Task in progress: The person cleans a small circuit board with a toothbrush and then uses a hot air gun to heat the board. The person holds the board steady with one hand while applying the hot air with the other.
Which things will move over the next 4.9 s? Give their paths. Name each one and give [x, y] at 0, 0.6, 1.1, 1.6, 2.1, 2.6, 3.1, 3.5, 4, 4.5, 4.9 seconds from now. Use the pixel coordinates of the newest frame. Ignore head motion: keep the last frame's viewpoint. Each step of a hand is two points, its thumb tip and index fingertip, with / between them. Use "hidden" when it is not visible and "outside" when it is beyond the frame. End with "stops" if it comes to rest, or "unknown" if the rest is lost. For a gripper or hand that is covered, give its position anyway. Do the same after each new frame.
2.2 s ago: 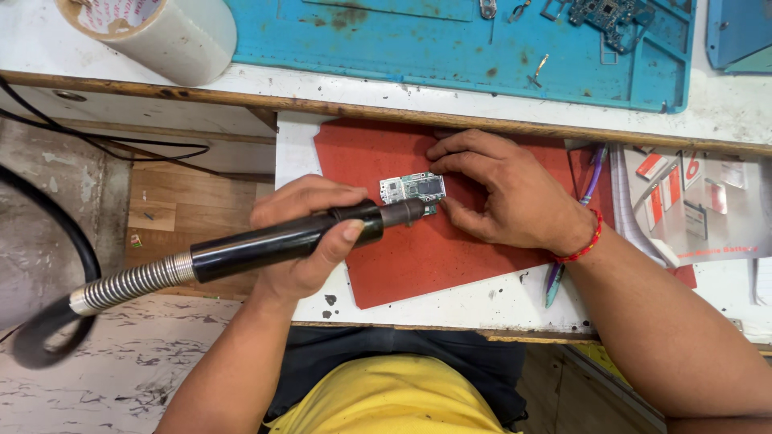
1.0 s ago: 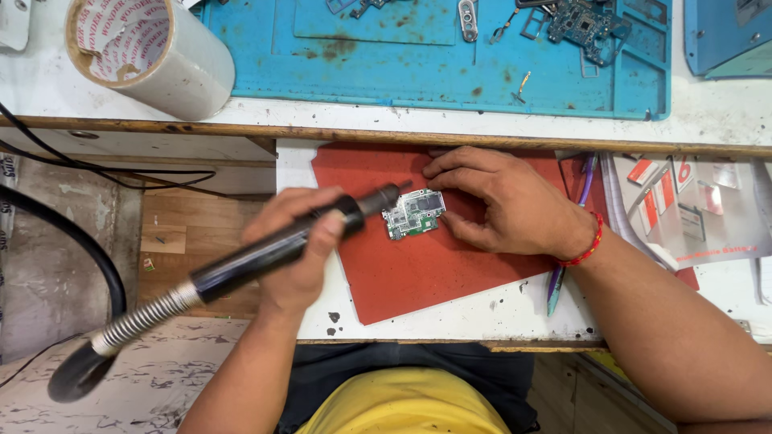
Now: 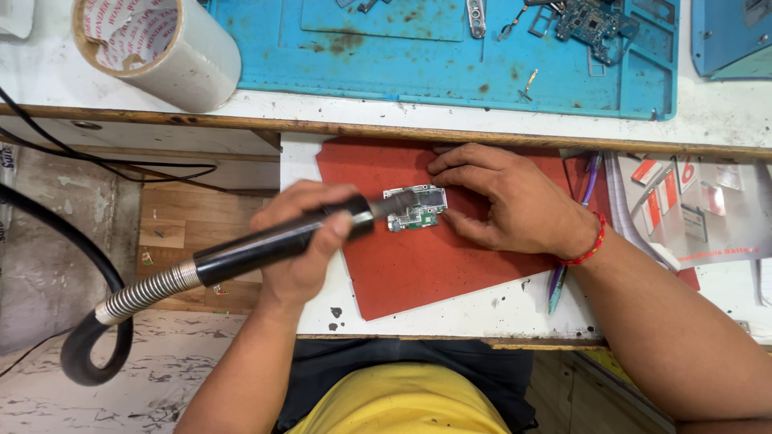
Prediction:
black hot air gun with hose: [285, 241] [284, 245] [284, 234] [280, 240] [290, 248] [288, 251] [290, 243] [293, 253] [275, 254] [271, 237] [277, 241]

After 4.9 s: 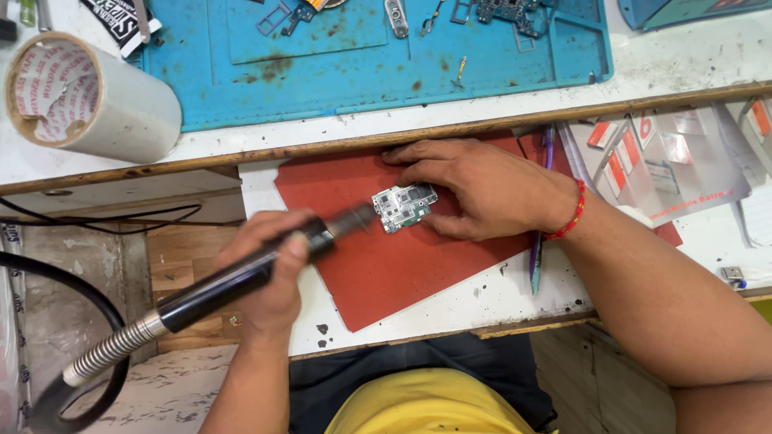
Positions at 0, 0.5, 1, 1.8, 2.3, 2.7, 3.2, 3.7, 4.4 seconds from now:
black hot air gun with hose: [245, 276] [245, 272] [254, 275] [241, 274] [244, 278] [242, 275] [262, 290] [257, 280] [258, 282]
left hand: [303, 244]/[304, 222] [305, 248]/[305, 219] [313, 246]/[312, 219] [305, 249]/[306, 222] [302, 248]/[303, 224] [299, 240]/[302, 218] [320, 255]/[320, 223] [317, 245]/[315, 218] [313, 245]/[314, 219]

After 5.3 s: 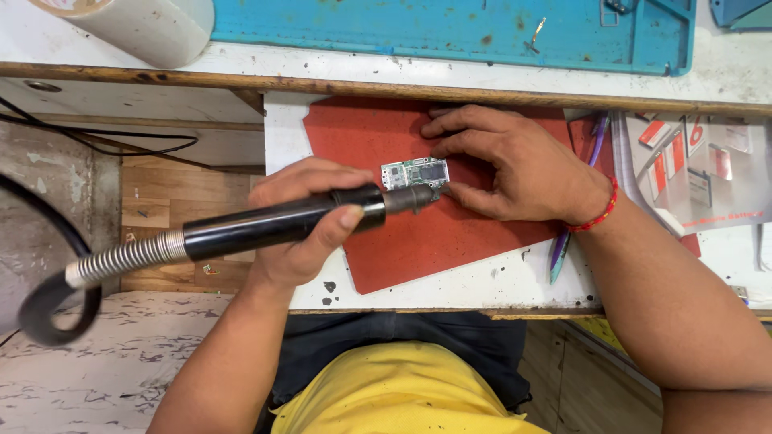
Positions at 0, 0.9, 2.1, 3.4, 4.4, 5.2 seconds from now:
black hot air gun with hose: [283, 224] [277, 215] [281, 216] [280, 223] [261, 211] [273, 214]
left hand: [351, 195]/[355, 170] [344, 189]/[345, 161] [345, 190]/[348, 168] [345, 195]/[349, 169] [336, 191]/[336, 165] [339, 186]/[340, 160]

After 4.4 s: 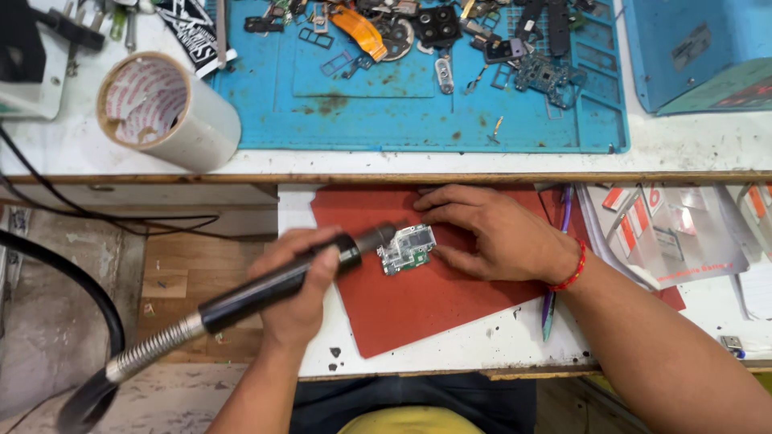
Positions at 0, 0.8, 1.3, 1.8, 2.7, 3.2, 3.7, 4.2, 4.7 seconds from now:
black hot air gun with hose: [280, 285] [290, 286] [294, 290] [288, 289] [276, 278] [289, 284] [296, 294] [292, 299] [280, 292]
left hand: [342, 264]/[341, 240] [344, 259]/[344, 237] [348, 267]/[350, 246] [339, 263]/[346, 244] [328, 251]/[336, 234] [340, 259]/[344, 236] [350, 270]/[353, 247] [345, 271]/[346, 245] [340, 271]/[343, 246]

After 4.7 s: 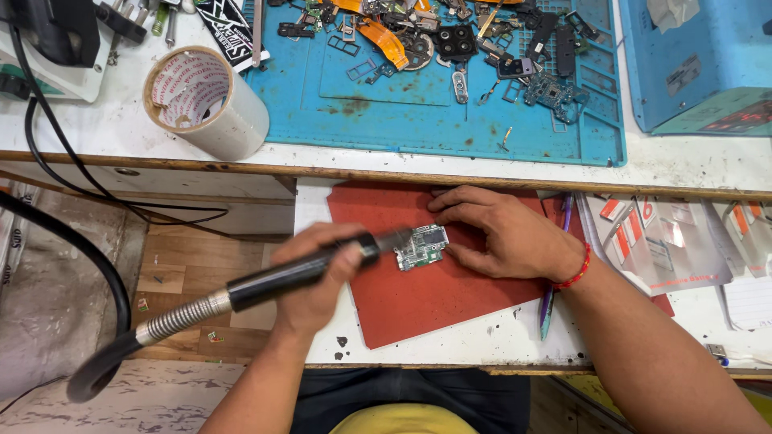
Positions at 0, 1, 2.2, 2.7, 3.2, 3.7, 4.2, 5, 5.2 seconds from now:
black hot air gun with hose: [302, 272] [306, 277] [316, 292] [304, 277] [307, 288] [314, 294] [322, 277] [327, 280] [319, 273]
left hand: [360, 255]/[361, 234] [360, 258]/[356, 234] [373, 271]/[368, 244] [363, 265]/[356, 242] [360, 264]/[358, 243] [365, 271]/[362, 245] [371, 260]/[367, 243] [381, 275]/[383, 251] [375, 261]/[376, 241]
right hand: [454, 251]/[437, 220] [457, 253]/[439, 216] [454, 253]/[434, 215] [457, 253]/[434, 215] [455, 253]/[432, 216] [456, 253]/[436, 216] [463, 245]/[437, 207] [466, 243]/[443, 205] [464, 230]/[444, 202]

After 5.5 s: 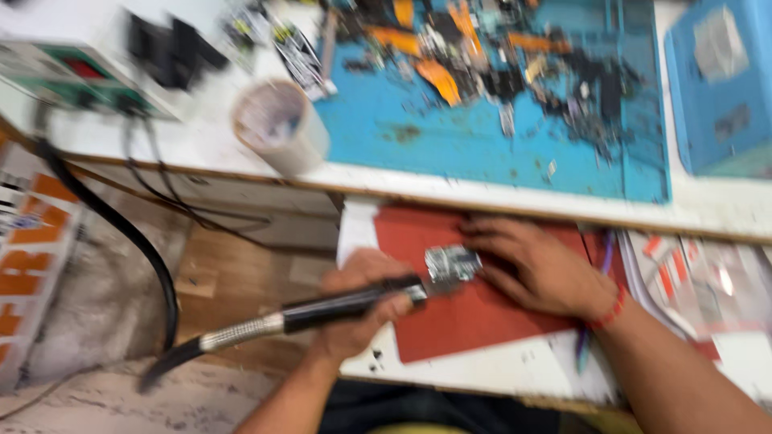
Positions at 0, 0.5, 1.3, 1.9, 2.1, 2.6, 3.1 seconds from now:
black hot air gun with hose: [352, 304] [340, 288] [355, 301] [356, 301] [350, 294] [361, 304] [358, 296]
left hand: [406, 303]/[405, 277] [402, 284]/[392, 258] [405, 289]/[398, 262] [411, 293]/[406, 266] [408, 282]/[398, 256] [414, 297]/[406, 266] [414, 288]/[403, 256]

